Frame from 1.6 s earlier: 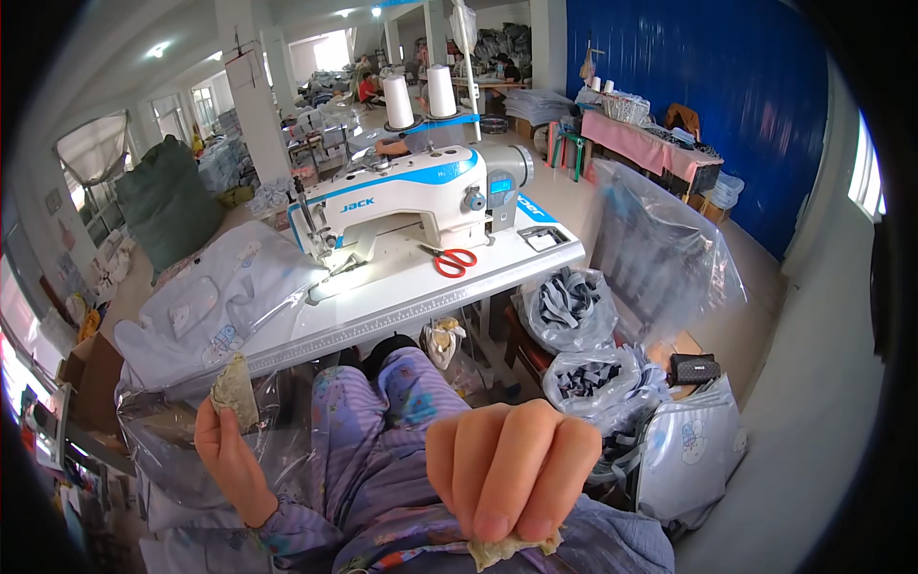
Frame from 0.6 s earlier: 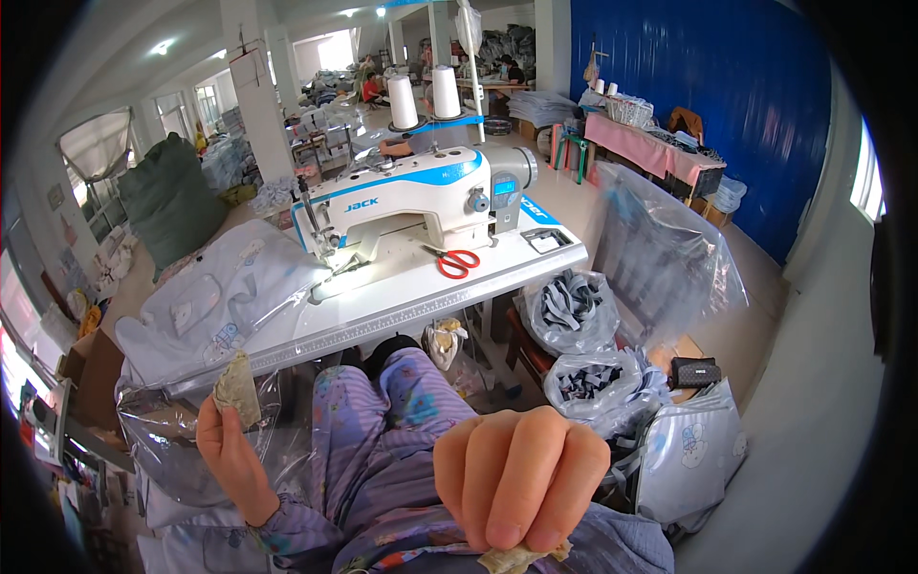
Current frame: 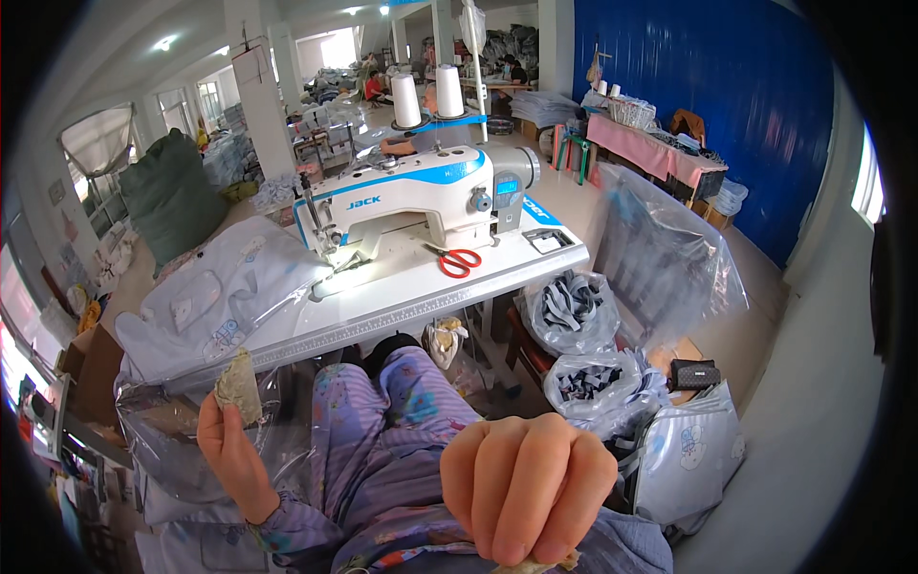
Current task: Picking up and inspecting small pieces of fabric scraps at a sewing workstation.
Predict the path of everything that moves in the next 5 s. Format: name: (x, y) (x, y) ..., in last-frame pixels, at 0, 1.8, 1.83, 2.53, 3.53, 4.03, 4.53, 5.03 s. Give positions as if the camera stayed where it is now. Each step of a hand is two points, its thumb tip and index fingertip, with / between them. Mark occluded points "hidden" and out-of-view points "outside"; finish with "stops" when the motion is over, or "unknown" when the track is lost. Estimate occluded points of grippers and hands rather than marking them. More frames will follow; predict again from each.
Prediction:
rolled pale green flatbread-like piece: (238, 386) (243, 384) (243, 383) (245, 385) (247, 385) (275, 384) (280, 385) (292, 385)
left hand: (227, 405)/(228, 383) (231, 404)/(232, 380) (232, 403)/(233, 380) (234, 404)/(236, 383) (235, 406)/(236, 384) (264, 401)/(261, 387) (272, 404)/(263, 392) (294, 401)/(285, 386)
right hand: (587, 548)/(547, 554) outside outside outside outside (334, 440)/(324, 422) (316, 369)/(305, 341) (326, 376)/(313, 359)

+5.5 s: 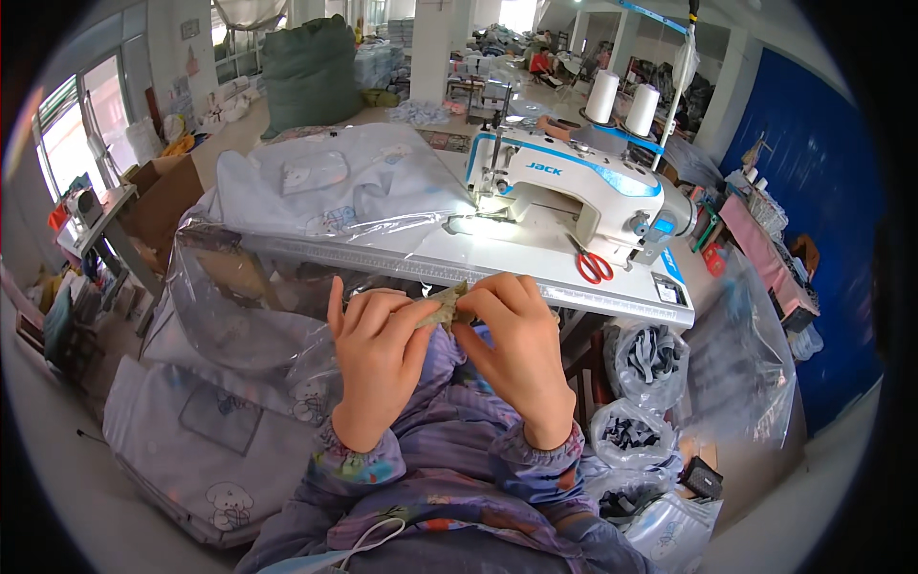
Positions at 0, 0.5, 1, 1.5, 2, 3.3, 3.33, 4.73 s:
rolled pale green flatbread-like piece: (443, 306) (439, 313) (445, 304) (425, 307) (420, 307) (367, 291) (368, 291) (379, 296)
ragged pale green strip: hidden hidden hidden hidden hidden (573, 286) (572, 286) (580, 549)
left hand: (426, 326)/(432, 306) (428, 325)/(431, 310) (425, 324)/(424, 306) (401, 312)/(404, 293) (395, 314)/(400, 294) (345, 296)/(356, 273) (345, 296)/(357, 273) (359, 301)/(368, 277)
right hand: (470, 327)/(469, 305) (470, 328)/(473, 313) (479, 325)/(485, 310) (518, 307)/(529, 300) (542, 295)/(546, 289) (597, 292)/(595, 277) (594, 292)/(592, 277) (640, 527)/(621, 530)

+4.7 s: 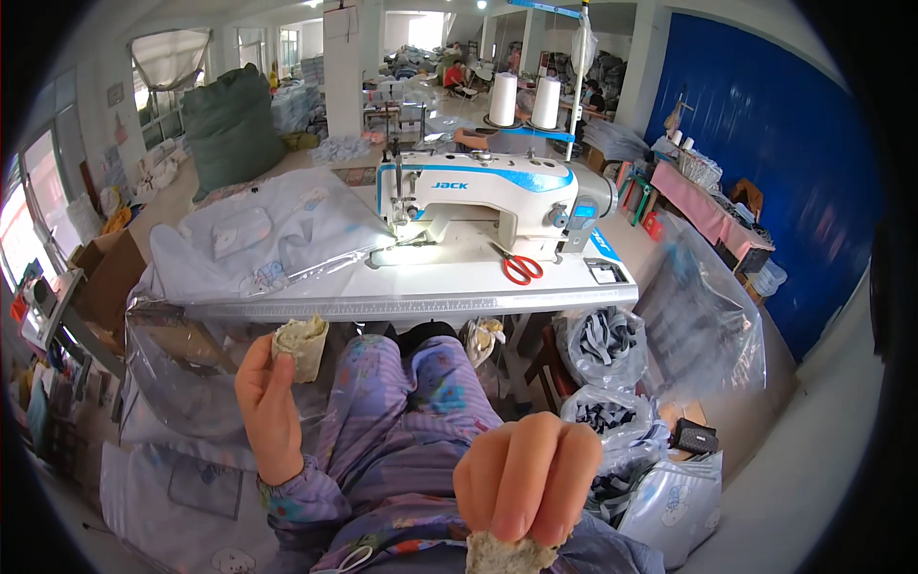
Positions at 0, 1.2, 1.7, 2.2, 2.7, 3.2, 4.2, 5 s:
ragged pale green strip: (508, 555) (540, 561) (569, 560) (598, 559) (601, 556) (593, 552) (579, 543) (565, 562)
right hand: (571, 527)/(547, 533) (575, 544)/(567, 546) (609, 543)/(600, 542) (652, 534)/(637, 537) (654, 534)/(642, 536) (652, 562)/(638, 562) (631, 518)/(613, 519) (631, 561)/(616, 561)

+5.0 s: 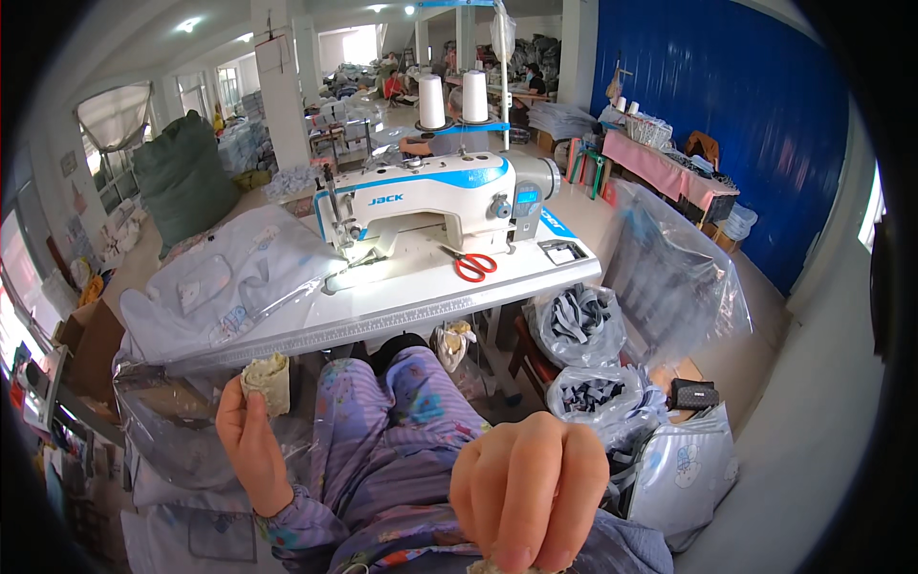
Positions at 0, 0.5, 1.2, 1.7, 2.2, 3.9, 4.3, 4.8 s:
ragged pale green strip: (502, 567) (487, 561) (484, 560) (481, 562) (482, 560) (476, 561) stops
right hand: (580, 563)/(560, 565) (569, 560)/(542, 571) outside outside outside outside outside outside

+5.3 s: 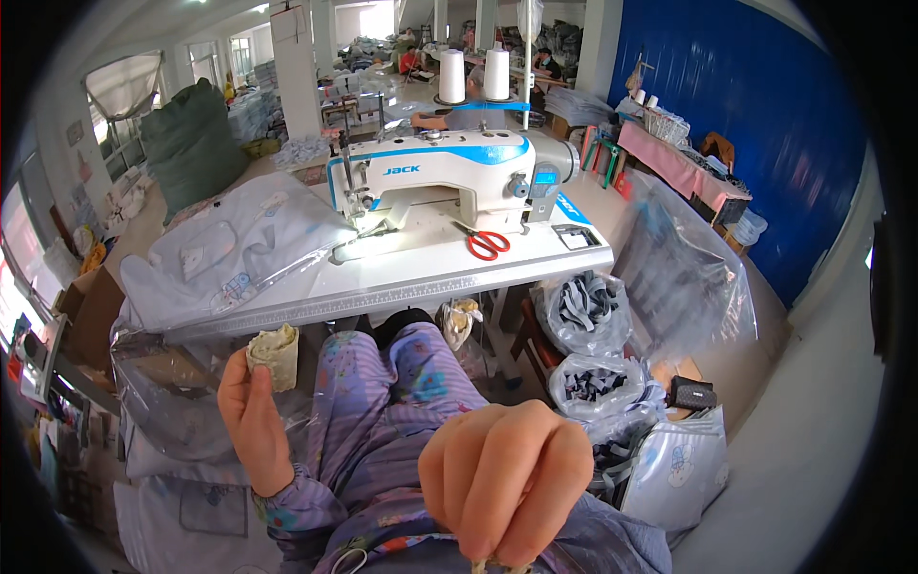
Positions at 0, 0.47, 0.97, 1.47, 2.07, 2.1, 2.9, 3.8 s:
ragged pale green strip: (499, 567) (495, 559) (492, 552) (488, 544) (496, 531) (498, 530) (492, 242) (449, 319)
right hand: (531, 549)/(508, 557) (564, 537)/(556, 542) (561, 553)/(551, 562) (558, 497)/(547, 501) (563, 490)/(558, 486) (564, 487)/(559, 484) (533, 276)/(526, 258) (496, 361)/(491, 345)

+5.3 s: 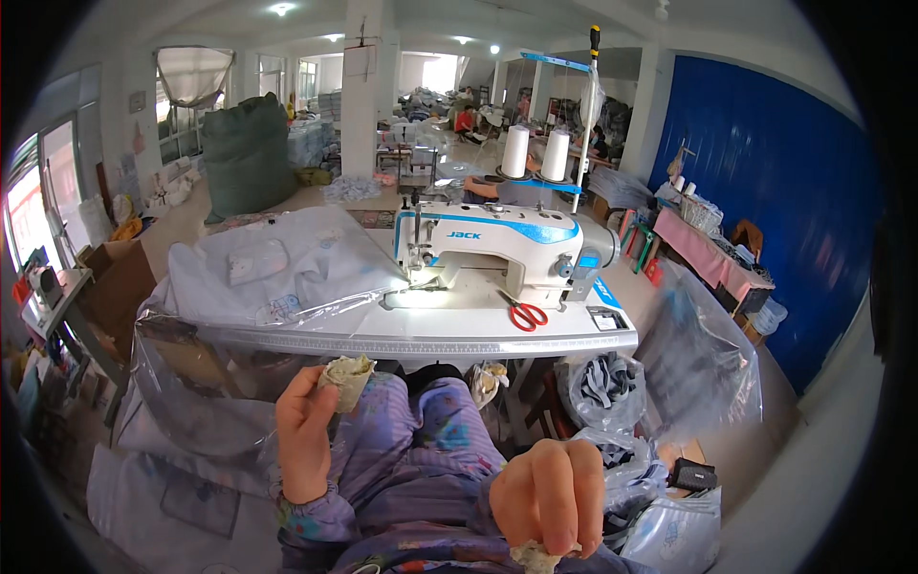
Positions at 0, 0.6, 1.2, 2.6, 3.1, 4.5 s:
ragged pale green strip: (538, 557) hidden hidden (620, 542) hidden (601, 543)
right hand: (591, 544)/(586, 550) (614, 552)/(605, 562) (631, 548)/(624, 562) (635, 546)/(627, 562) (620, 547)/(613, 558) (634, 525)/(626, 536)

